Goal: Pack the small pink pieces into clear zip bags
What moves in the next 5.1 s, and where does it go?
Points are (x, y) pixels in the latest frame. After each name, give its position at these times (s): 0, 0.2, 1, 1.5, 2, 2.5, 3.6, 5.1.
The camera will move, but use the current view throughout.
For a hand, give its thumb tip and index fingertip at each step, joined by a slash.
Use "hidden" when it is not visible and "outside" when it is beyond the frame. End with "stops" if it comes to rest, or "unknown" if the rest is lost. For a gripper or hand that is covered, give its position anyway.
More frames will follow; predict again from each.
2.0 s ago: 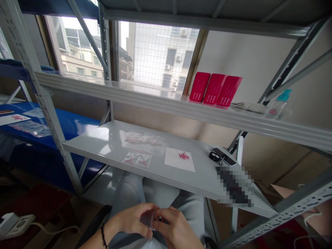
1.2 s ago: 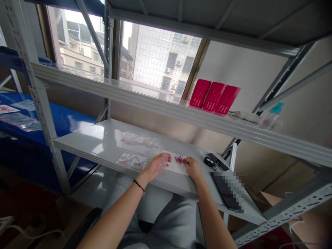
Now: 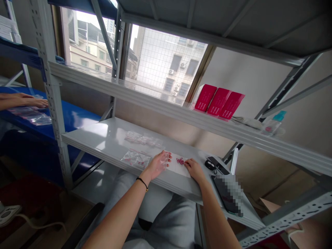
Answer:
clear zip bag: (165, 160) (165, 160) (167, 162) (166, 162) (167, 161) (167, 161) (170, 167) (164, 185)
left hand: (164, 151)/(170, 155) (165, 151)/(170, 155) (173, 157)/(175, 160) (170, 155)/(173, 158) (169, 155)/(172, 157) (169, 154)/(173, 157) (173, 166)/(179, 167) (168, 175)/(169, 179)
right hand: (186, 163)/(184, 164) (187, 162)/(185, 164) (181, 171)/(178, 173) (174, 175)/(171, 178) (175, 174)/(173, 177) (176, 174)/(174, 177) (177, 146)/(174, 152) (174, 181)/(171, 187)

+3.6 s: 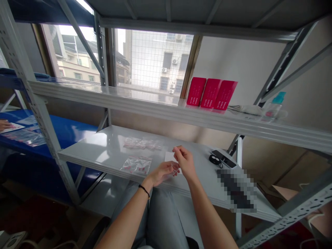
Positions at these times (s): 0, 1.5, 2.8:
clear zip bag: (171, 170) (167, 190) (158, 225)
left hand: (174, 168)/(181, 168) (169, 179)/(171, 183) (161, 209)/(159, 217)
right hand: (175, 147)/(173, 153) (176, 185)/(174, 192) (162, 214)/(162, 221)

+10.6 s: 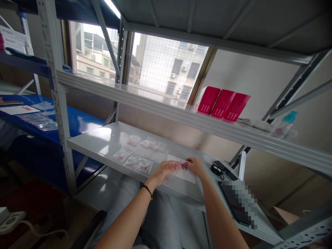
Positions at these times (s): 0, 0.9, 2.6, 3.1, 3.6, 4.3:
clear zip bag: (173, 169) (173, 168) (172, 171) (165, 197) (163, 205) (163, 215)
left hand: (178, 167)/(181, 165) (177, 166)/(180, 164) (177, 166)/(180, 166) (172, 188)/(179, 196) (161, 194)/(161, 201) (162, 201)/(161, 208)
right hand: (189, 162)/(185, 162) (189, 162)/(186, 162) (178, 161)/(174, 164) (180, 190)/(176, 195) (173, 199)/(171, 195) (170, 207)/(169, 217)

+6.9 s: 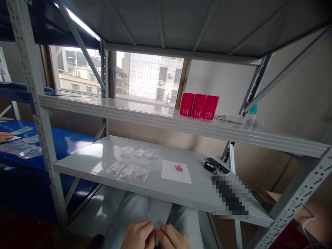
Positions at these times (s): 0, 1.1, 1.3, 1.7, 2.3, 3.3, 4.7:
clear zip bag: (157, 231) (151, 245) (152, 237) (165, 169) (167, 170) stops
left hand: (150, 232)/(150, 241) outside/(163, 242) outside/(162, 230) (167, 165)/(170, 162) (168, 164)/(171, 164) (164, 162)/(168, 163) (164, 164)/(172, 166)
right hand: (162, 238)/(153, 234) outside (164, 248)/(158, 245) (187, 166)/(184, 165) (183, 168)/(181, 169) (179, 166)/(183, 168) (181, 170)/(180, 171)

